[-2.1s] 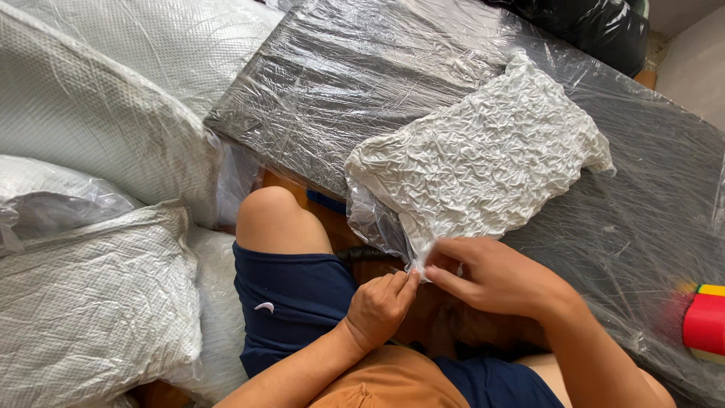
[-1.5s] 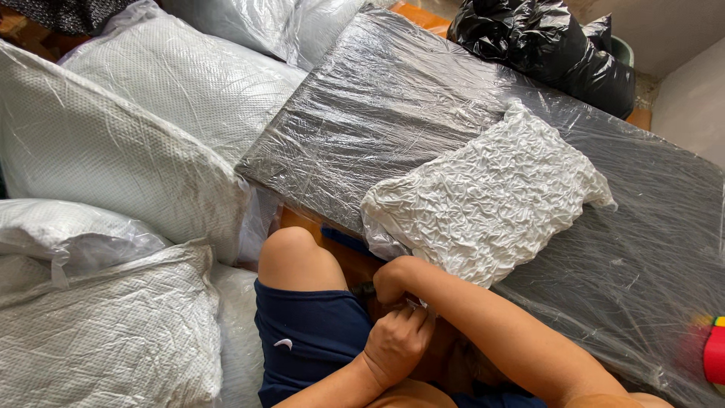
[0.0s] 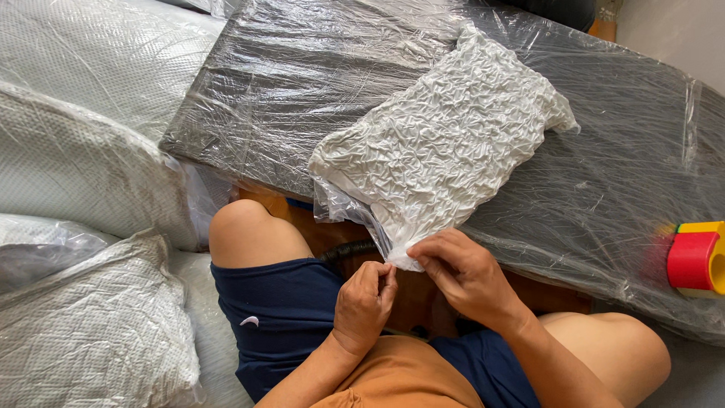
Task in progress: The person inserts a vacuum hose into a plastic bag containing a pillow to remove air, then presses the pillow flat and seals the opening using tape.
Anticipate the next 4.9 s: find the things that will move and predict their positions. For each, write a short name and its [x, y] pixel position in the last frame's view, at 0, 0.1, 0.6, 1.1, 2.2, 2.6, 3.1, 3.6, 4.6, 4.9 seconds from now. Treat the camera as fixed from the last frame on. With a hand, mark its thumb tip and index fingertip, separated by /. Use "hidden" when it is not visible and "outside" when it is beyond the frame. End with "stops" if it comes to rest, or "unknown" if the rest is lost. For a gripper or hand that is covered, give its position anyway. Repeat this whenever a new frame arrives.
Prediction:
right hand: [418, 261]/[409, 258] [421, 280]/[410, 275] [434, 293]/[421, 287] [408, 284]/[397, 281] [413, 291]/[412, 289] [371, 265]/[373, 260] [372, 259]/[361, 243] [374, 251]/[361, 241] [359, 255]/[370, 241] [378, 267]/[388, 269]

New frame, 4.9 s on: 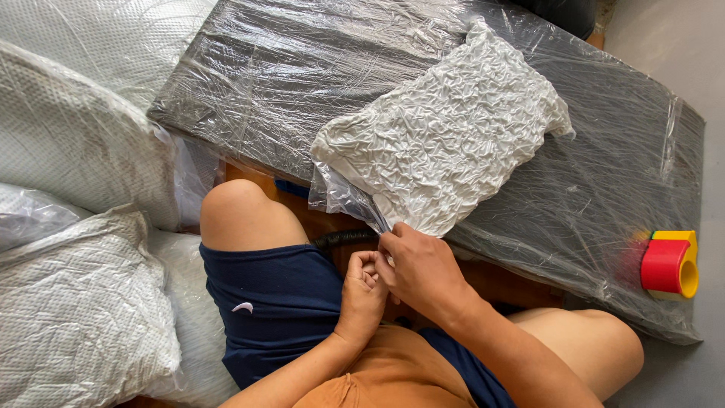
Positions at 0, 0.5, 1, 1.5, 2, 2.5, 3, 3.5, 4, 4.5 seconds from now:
left hand: [391, 267]/[381, 260] [394, 268]/[396, 261] [406, 260]/[394, 267] [403, 257]/[397, 264] [400, 257]/[399, 262] [399, 257]/[395, 268] [400, 262]/[401, 262] [398, 263]/[380, 242] [399, 262]/[399, 266] [400, 261]/[400, 267]
right hand: [381, 256]/[391, 259] [419, 281]/[406, 281] [408, 277]/[409, 279] [404, 278]/[410, 271] [397, 273]/[395, 269] [411, 285]/[410, 288] [402, 274]/[396, 268] [401, 276]/[396, 265] [400, 281]/[397, 275] [400, 279]/[398, 279]

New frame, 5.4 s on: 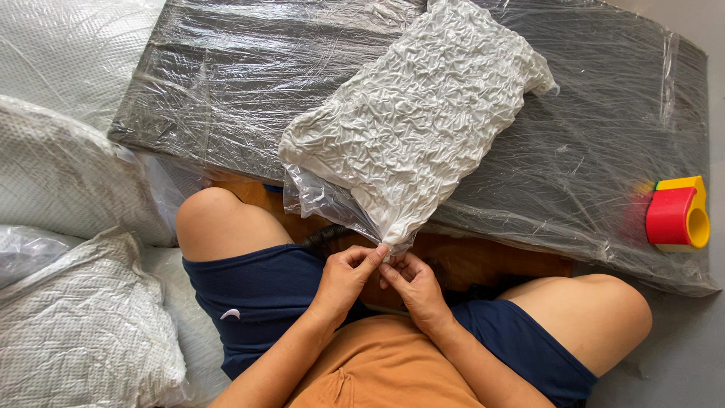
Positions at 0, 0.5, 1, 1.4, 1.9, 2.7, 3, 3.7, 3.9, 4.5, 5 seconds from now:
white pillow in clear plastic bag: [415, 117] [416, 117] [418, 116] [420, 124] [443, 140] [454, 138] [450, 144] [447, 136] [448, 136] [472, 124] [485, 110]
left hand: [385, 247]/[386, 255] [382, 255]/[372, 233] [372, 252]/[361, 232] [299, 202]/[308, 208] [368, 252]/[353, 258] [353, 209]/[393, 193] [353, 222]/[373, 193] [350, 191]/[345, 183] [336, 196]/[354, 187] [386, 199]/[402, 172] [412, 172]/[404, 162]
right hand: [383, 264]/[384, 264] [384, 268]/[385, 262] [396, 240]/[395, 238] [408, 242]/[409, 246] [478, 279]/[492, 243] [471, 241]/[450, 217] [465, 247]/[448, 218] [463, 242]/[445, 217] [459, 241]/[447, 220] [491, 223]/[488, 200] [496, 246]/[578, 221]

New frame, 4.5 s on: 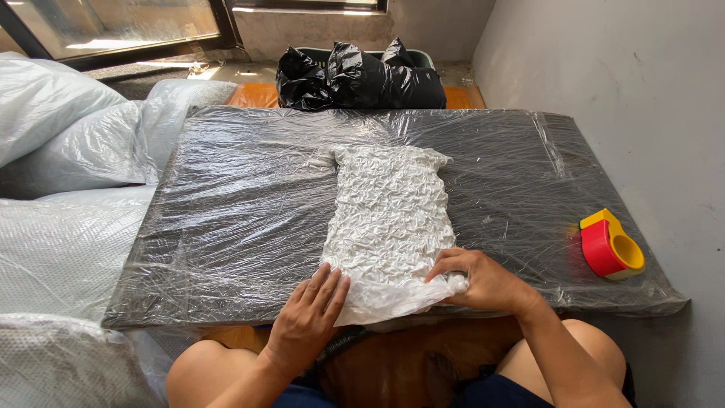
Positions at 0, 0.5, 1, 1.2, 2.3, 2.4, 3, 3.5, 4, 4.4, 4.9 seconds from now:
white pillow in clear plastic bag: [390, 230] [395, 218] [393, 216] [391, 211] [396, 208] [396, 209] [395, 206] [393, 195] [392, 184] [394, 176] [397, 177]
left hand: [341, 309]/[347, 282] [355, 280]/[348, 273] [369, 267]/[366, 262] [372, 255]/[361, 256] [400, 287]/[398, 223] [399, 288]/[398, 227] [392, 281]/[396, 237] [394, 257]/[395, 227] [394, 219]/[391, 215] [396, 190]/[390, 200] [410, 220]/[395, 176]
right hand: [436, 303]/[426, 284] [438, 323]/[470, 287] [392, 293]/[412, 252] [397, 274]/[419, 248] [403, 241]/[431, 243] [403, 243]/[431, 245] [412, 239]/[421, 226] [415, 261]/[419, 191] [419, 244]/[415, 193] [425, 210]/[414, 188] [426, 201]/[415, 188]

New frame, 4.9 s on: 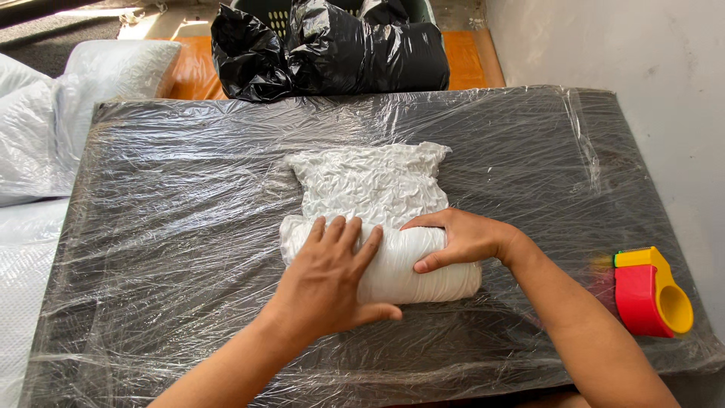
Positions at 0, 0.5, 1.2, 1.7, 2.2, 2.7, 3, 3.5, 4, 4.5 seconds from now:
white pillow in clear plastic bag: [377, 231] [377, 227] [371, 199] [375, 205] [374, 206] [373, 335] [378, 374] [383, 353] [387, 321] [387, 304]
left hand: [394, 307]/[374, 235] [385, 292]/[367, 219] [381, 214]/[359, 201] [296, 195]/[282, 177] [277, 178]/[323, 178] [280, 306]/[311, 290] [274, 368]/[291, 353] [415, 401]/[366, 312] [393, 318]/[357, 278] [385, 278]/[363, 235]
right hand: [417, 271]/[402, 236] [402, 242]/[413, 216] [398, 234]/[398, 171] [410, 232]/[406, 176] [410, 237]/[406, 178] [430, 398]/[405, 302] outside/[402, 352] [431, 370]/[400, 301] [413, 304]/[398, 244] [404, 258]/[396, 234]

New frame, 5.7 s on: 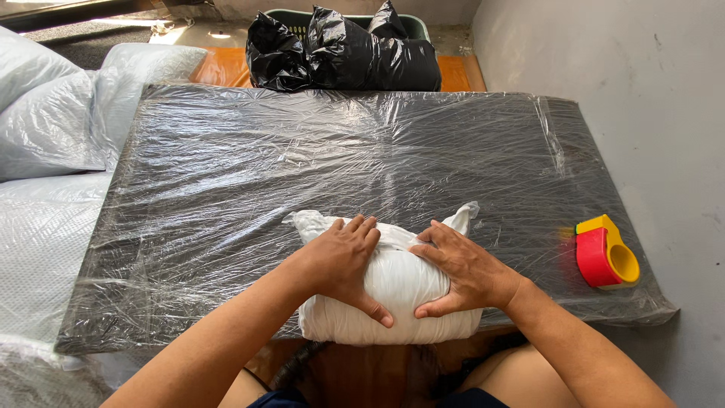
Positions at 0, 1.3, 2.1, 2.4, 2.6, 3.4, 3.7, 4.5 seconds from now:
white pillow in clear plastic bag: [391, 282] [392, 250] [396, 243] [395, 247] [399, 254] [401, 267] [404, 262] [400, 248]
red and yellow tape dispenser: [605, 253] [605, 253] [605, 253] [605, 253] [605, 253] [604, 248] [607, 245] [610, 318]
left hand: [393, 335]/[372, 240] [392, 329]/[392, 222] [403, 302]/[401, 231] [400, 294]/[413, 252] [403, 291]/[415, 262] [389, 302]/[411, 283] [392, 291]/[416, 273] [399, 288]/[417, 271]
right hand: [415, 323]/[411, 256] [419, 316]/[422, 232] [417, 292]/[438, 239] [423, 301]/[452, 245] [421, 311]/[459, 251] [590, 259]/[635, 251] [584, 262]/[606, 267] [683, 336]/[637, 337]

